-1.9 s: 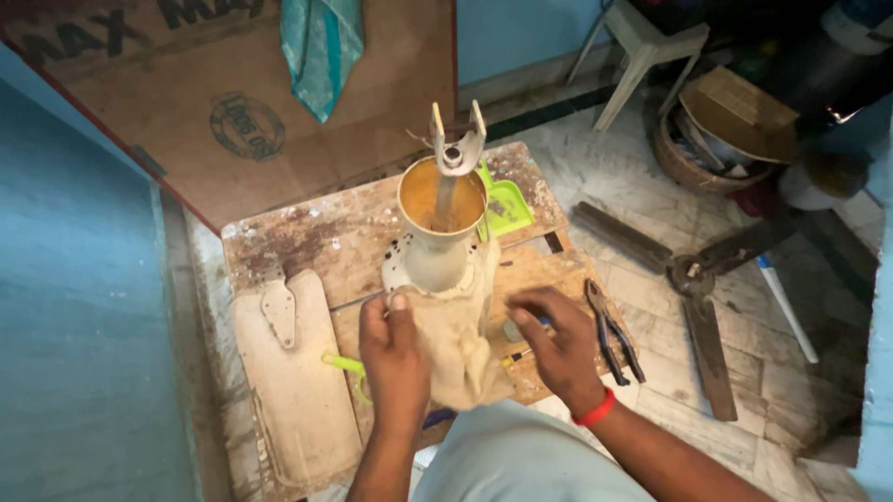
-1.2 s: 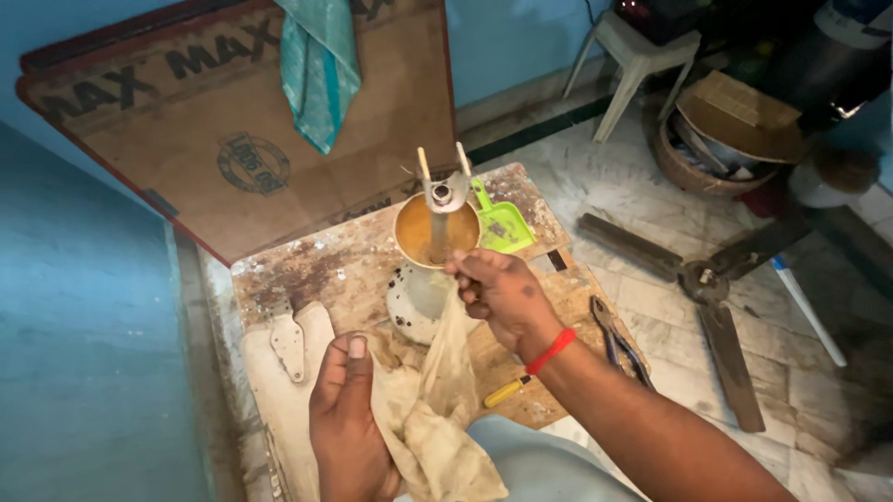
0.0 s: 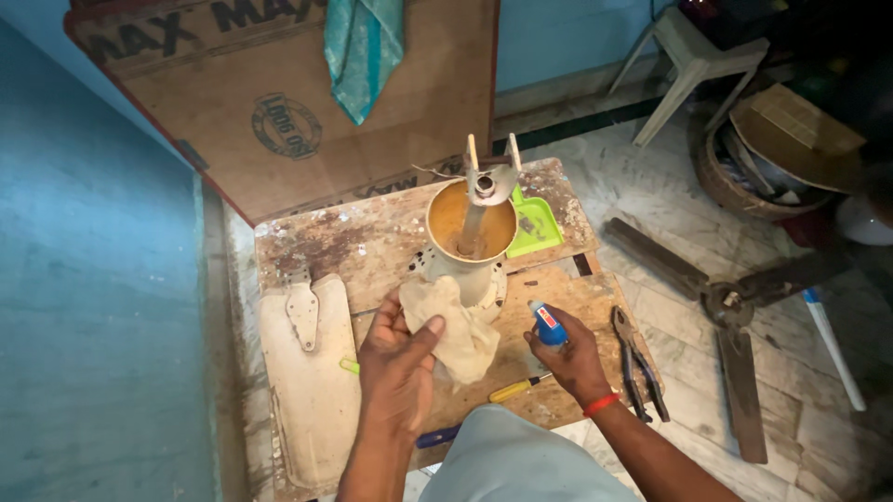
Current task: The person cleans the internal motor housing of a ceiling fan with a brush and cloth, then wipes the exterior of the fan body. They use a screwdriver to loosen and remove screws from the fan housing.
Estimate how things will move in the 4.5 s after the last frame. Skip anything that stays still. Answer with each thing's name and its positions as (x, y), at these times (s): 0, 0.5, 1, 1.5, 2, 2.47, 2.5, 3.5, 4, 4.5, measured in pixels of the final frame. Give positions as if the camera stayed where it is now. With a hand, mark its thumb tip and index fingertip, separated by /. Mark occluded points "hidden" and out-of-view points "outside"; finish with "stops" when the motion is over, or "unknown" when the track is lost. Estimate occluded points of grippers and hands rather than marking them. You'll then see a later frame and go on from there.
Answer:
beige cleaning cloth: (453, 328) (447, 315) (454, 314) (463, 320) (453, 340) (450, 346) (449, 349) (463, 292) (460, 299) (475, 283)
spray bottle with blue nozzle: (548, 330) (512, 354) (519, 357) (527, 355) (536, 328) (538, 335) (538, 335) (530, 341) stops
cream ceiling fan motor with downrod: (467, 248) (467, 248) (467, 248) (467, 248) (467, 248) (467, 248) (467, 248) (453, 223) (456, 230) (474, 222)
left hand: (436, 323)/(415, 284) (456, 325)/(436, 299) (463, 324)/(446, 297) (464, 324)/(452, 299) (442, 324)/(437, 315) (425, 316)/(418, 302) (425, 316)/(418, 302) (457, 227)/(442, 216) (436, 229)/(436, 229) (468, 222)/(454, 207)
right hand: (526, 335)/(534, 307) (471, 370)/(489, 349) (477, 371)/(497, 345) (489, 366)/(511, 346) (517, 332)/(526, 306) (532, 336)/(545, 300) (533, 337)/(546, 299) (470, 191)/(471, 175) (466, 200)/(473, 180) (490, 192)/(495, 167)

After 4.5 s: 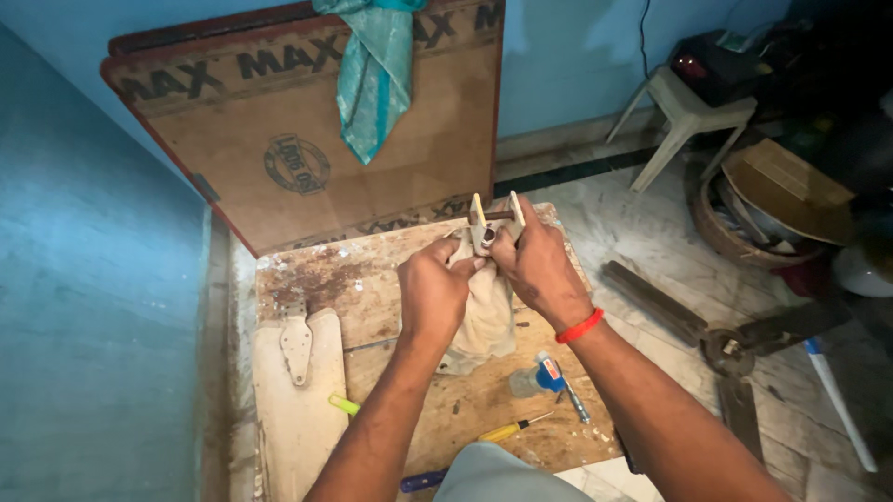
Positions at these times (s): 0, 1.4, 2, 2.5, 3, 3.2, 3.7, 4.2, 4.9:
beige cleaning cloth: (481, 318) (472, 328) (465, 323) (476, 333) (473, 322) (467, 322) (392, 297) (468, 317) (462, 303)
cream ceiling fan motor with downrod: (483, 259) (478, 270) (478, 278) (476, 284) (464, 274) (459, 275) (463, 305) (453, 290) (442, 292)
left hand: (477, 259)/(464, 244) (455, 266)/(460, 246) (455, 266)/(465, 255) (449, 281)/(459, 271) (454, 272)/(445, 257) (449, 272)/(445, 262) (451, 273)/(451, 271) (458, 273)/(444, 263) (444, 261)/(436, 257)
right hand: (498, 232)/(504, 209) (493, 242)/(498, 209) (494, 249)/(490, 231) (502, 249)/(488, 232) (481, 255)/(490, 223) (473, 264)/(475, 228) (464, 277)/(477, 257) (433, 249)/(459, 194) (425, 244)/(448, 201)

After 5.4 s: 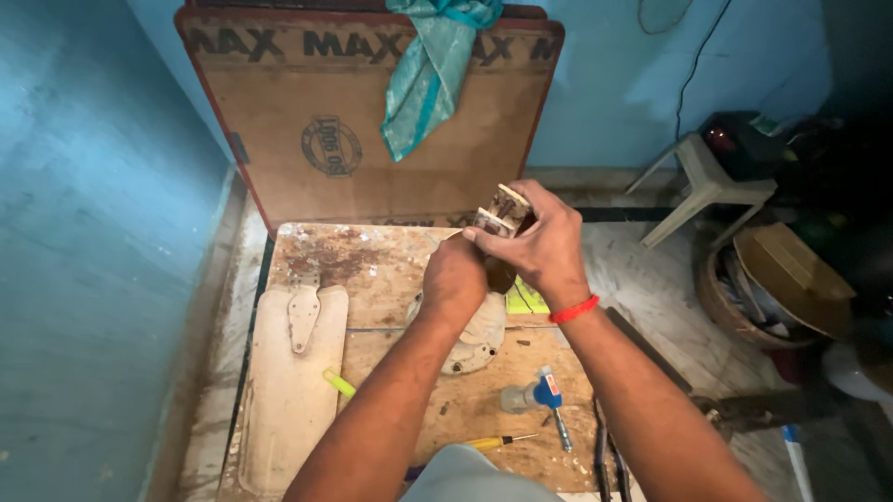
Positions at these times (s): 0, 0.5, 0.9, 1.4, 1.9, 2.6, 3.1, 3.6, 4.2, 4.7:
beige cleaning cloth: (484, 318) (500, 298) (491, 312) (481, 308) (473, 331) (532, 299) (513, 263) (509, 211) (531, 269) (519, 281)
cream ceiling fan motor with downrod: (491, 279) (489, 272) (497, 275) (498, 258) (491, 273) (491, 273) (500, 268) stops
left hand: (479, 250)/(481, 250) (489, 261)/(482, 249) (483, 249)/(488, 245) (465, 268)/(462, 251) (447, 312)/(447, 288) (480, 248)/(463, 207) (515, 226)/(495, 186) (507, 233)/(486, 212) (521, 227)/(501, 221) (520, 212)/(505, 226)
right hand: (469, 231)/(501, 198) (476, 223)/(506, 191) (478, 227)/(512, 196) (478, 233)/(516, 193) (548, 259)/(540, 258) (555, 289)/(559, 260) (524, 269)/(521, 240) (518, 228)/(513, 200) (543, 265)/(563, 246) (538, 274)/(550, 251)

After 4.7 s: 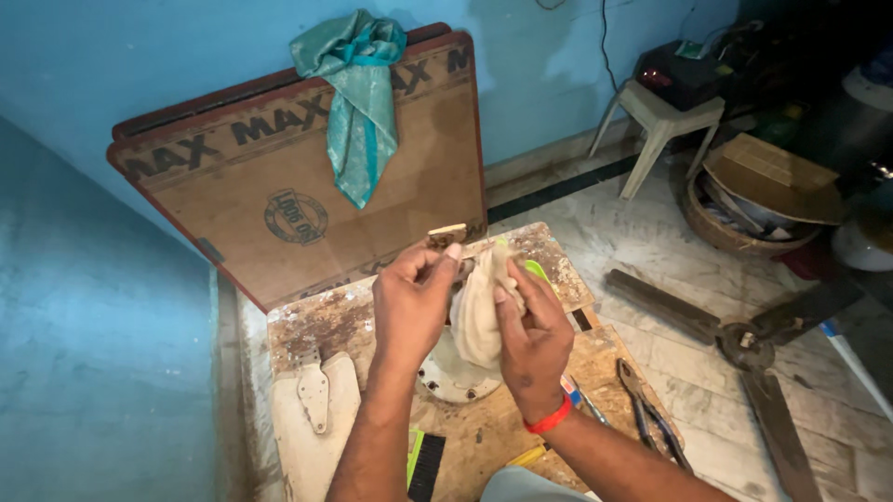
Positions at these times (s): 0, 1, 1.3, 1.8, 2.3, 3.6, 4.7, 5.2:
beige cleaning cloth: (480, 310) (521, 343) (511, 329) (557, 317) (567, 315) (490, 348) (490, 408) (521, 414)
cream ceiling fan motor with downrod: (452, 310) (451, 319) (442, 314) (440, 293) stops
left hand: (457, 246)/(450, 262) (424, 241)/(429, 245) (407, 230)/(421, 236) (455, 301)/(456, 293) (466, 283)/(471, 290) (450, 300)/(449, 294) (447, 281)/(448, 298) (450, 306)/(455, 301)
right hand: (495, 297)/(499, 272) (548, 285)/(534, 280) (509, 296)/(502, 278) (574, 272)/(563, 257) (576, 275)/(566, 253) (461, 285)/(455, 295) (481, 364)/(484, 364) (535, 350)/(511, 352)

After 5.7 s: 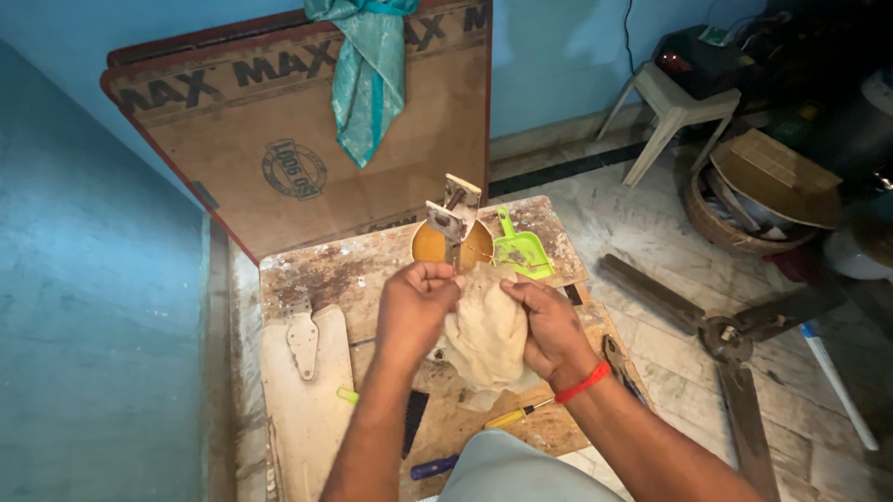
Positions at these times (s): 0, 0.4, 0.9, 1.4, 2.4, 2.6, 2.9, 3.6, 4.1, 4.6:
beige cleaning cloth: (488, 332) (484, 321) (468, 324) (465, 315) (488, 373) (490, 382) (493, 390) (495, 394) (489, 353) (503, 319)
left hand: (461, 282)/(455, 275) (474, 292)/(467, 285) (454, 256)/(445, 260) (457, 246)/(451, 260) (469, 259)/(469, 266) (472, 262)/(470, 268) (474, 264)/(473, 268) (467, 255)/(466, 263) (477, 276)/(474, 292) (467, 275)/(470, 299)
right hand: (508, 283)/(497, 282) (489, 254)/(470, 261) (462, 261)/(465, 274) (465, 257)/(463, 269) (484, 320)/(477, 334) (488, 326)/(481, 337) (497, 331)/(483, 341) (513, 330)/(487, 346) (491, 307)/(481, 310) (511, 267)/(508, 272)

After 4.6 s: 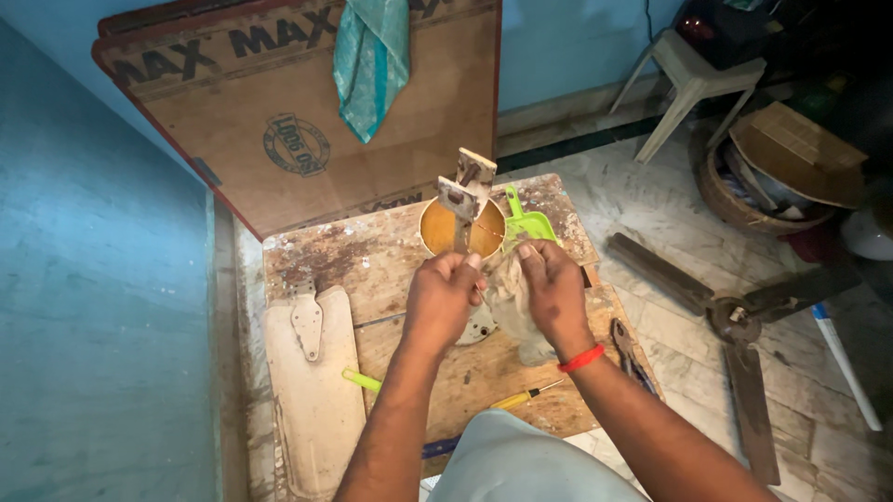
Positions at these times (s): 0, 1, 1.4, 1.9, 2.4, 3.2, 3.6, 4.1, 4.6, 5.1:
beige cleaning cloth: (515, 304) (496, 339) (502, 330) (486, 382) (436, 330) (436, 393) (434, 334) (464, 350) (465, 363) (484, 396)
cream ceiling fan motor with downrod: (462, 248) (462, 248) (462, 248) (462, 248) (462, 248) (450, 255) (431, 232) (431, 207) (441, 225) (424, 245)
left hand: (478, 258)/(481, 283) (468, 260)/(471, 275) (475, 275)/(470, 274) (484, 366)/(449, 335) (436, 325)/(422, 312) (407, 353)/(404, 348) (433, 315)/(410, 305) (417, 313)/(442, 302) (420, 329)/(451, 320) (443, 357)/(464, 361)
right hand: (524, 250)/(521, 254) (498, 299)/(493, 299) (512, 294)/(503, 297) (503, 358)/(490, 348) (515, 354)/(501, 334) (438, 271)/(444, 262) (422, 248)/(426, 241) (421, 225)/(429, 222) (436, 247)/(437, 246) (426, 259)/(426, 266)

